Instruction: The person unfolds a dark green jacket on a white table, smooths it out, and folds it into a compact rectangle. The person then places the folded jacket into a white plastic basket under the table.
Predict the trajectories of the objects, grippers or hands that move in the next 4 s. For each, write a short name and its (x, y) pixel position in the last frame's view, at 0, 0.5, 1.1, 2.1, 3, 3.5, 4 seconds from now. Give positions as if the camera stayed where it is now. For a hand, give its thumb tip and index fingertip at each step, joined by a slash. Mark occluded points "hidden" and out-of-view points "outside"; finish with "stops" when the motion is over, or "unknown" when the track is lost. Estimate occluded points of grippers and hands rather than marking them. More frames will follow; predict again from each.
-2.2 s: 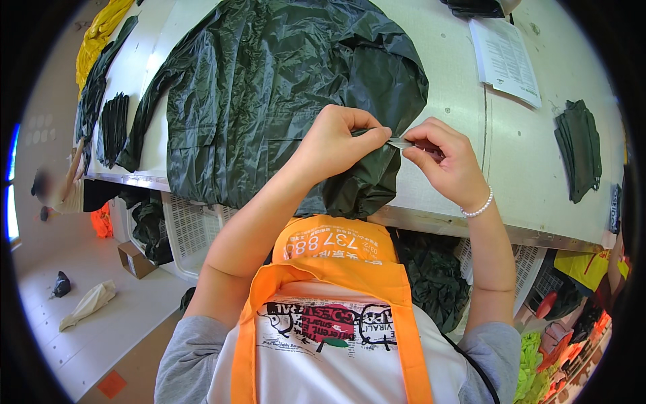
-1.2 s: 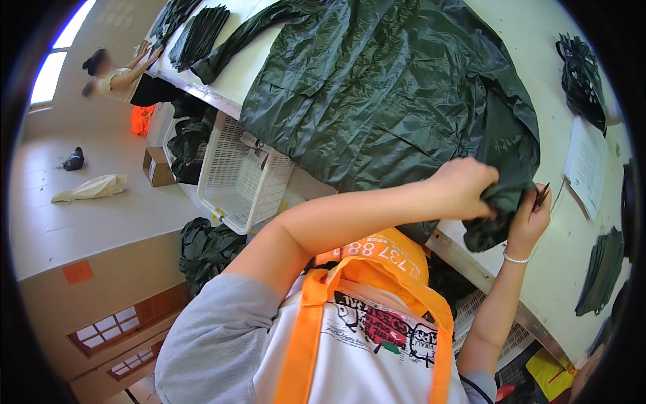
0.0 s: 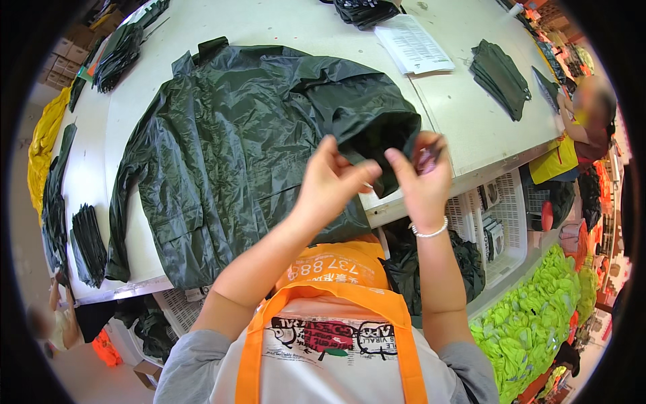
dark green jacket: (247, 151) (246, 155) (245, 157) (244, 161) (245, 165) (246, 162) (240, 164)
small thread snips: (428, 157) (462, 157) (436, 154) (432, 157) (392, 177) (372, 188) (387, 181)
left hand: (360, 154)/(343, 154) (359, 162)/(348, 148) (379, 168)/(378, 164) (293, 232)/(293, 234) (353, 172)/(351, 173) (306, 255)/(303, 255) (257, 271)/(247, 282)
right hand: (401, 148)/(421, 146) (423, 158)/(441, 157) (396, 161)/(416, 158) (400, 170)/(412, 162) (373, 175)/(377, 165) (371, 197)/(374, 185) (388, 183)/(391, 170)

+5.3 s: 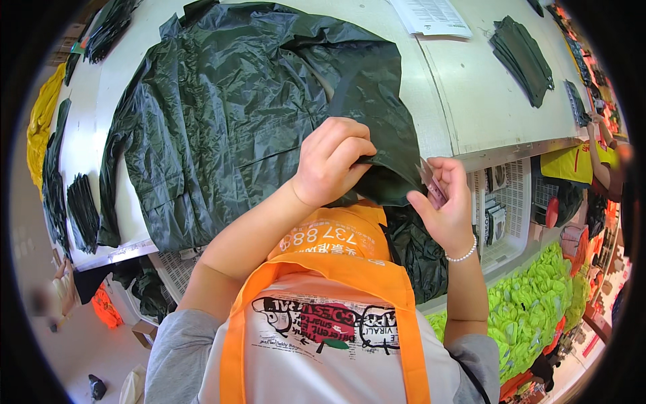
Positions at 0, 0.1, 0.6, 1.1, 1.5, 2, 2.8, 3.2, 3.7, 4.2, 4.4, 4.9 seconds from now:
dark green jacket: (237, 121) (235, 122) (233, 125) (211, 123) (225, 106) (225, 148) (234, 162) (205, 177) (192, 183) (187, 184) (187, 180) (198, 162)
small thread snips: (432, 182) (429, 175) (414, 151) (301, 200) (290, 53) (256, 148) (268, 217) (211, 263) (185, 284) (173, 288) (159, 279) (201, 252)
left hand: (362, 157)/(366, 152) (362, 157)/(363, 155) (374, 174)/(377, 160) (209, 233)/(188, 215) (193, 102)/(173, 91) (220, 169)/(203, 143) (248, 245)/(255, 251) (221, 252)/(226, 255) (220, 252)/(225, 256) (217, 251)/(222, 254) (218, 250)/(224, 254) (222, 250)/(224, 249)
right hand: (421, 180)/(430, 172) (420, 181)/(430, 170) (412, 153)/(419, 144) (325, 202)/(320, 177) (317, 50)/(308, 34) (286, 141)/(270, 124) (287, 210)/(296, 221) (249, 245)/(250, 230) (232, 253)/(231, 242) (223, 247)/(220, 232) (215, 232)/(214, 213) (247, 225)/(245, 211)

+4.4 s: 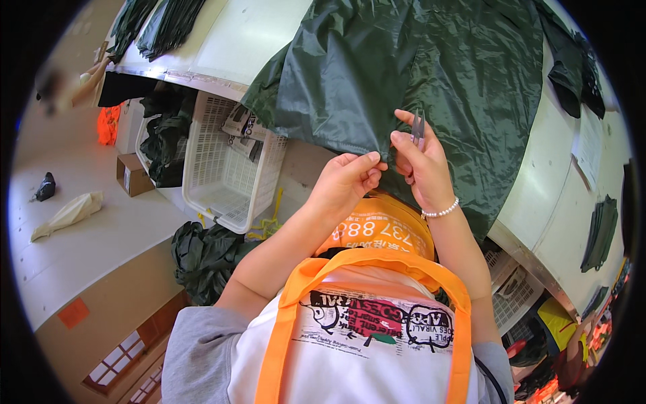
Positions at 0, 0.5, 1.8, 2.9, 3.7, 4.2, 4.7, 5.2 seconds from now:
dark green jacket: (416, 71) (413, 67) (441, 54) (444, 63) (416, 69) (450, 246) (492, 382) (302, 12)
small thread snips: (418, 129) (421, 149) (439, 135) (582, 216) (578, 209) (578, 209) (578, 209) hidden
left hand: (369, 153)/(373, 163) (343, 154)/(343, 154) (404, 135)/(407, 127) (419, 166)/(429, 133) (493, 158)/(494, 151) outside (310, 203)/(351, 200) (206, 113)/(207, 107)
right hand: (393, 137)/(396, 119) (403, 157)/(407, 144) (418, 139)/(436, 123) (568, 219)/(570, 220) (481, 142)/(475, 134) (506, 215)/(518, 201) unknown

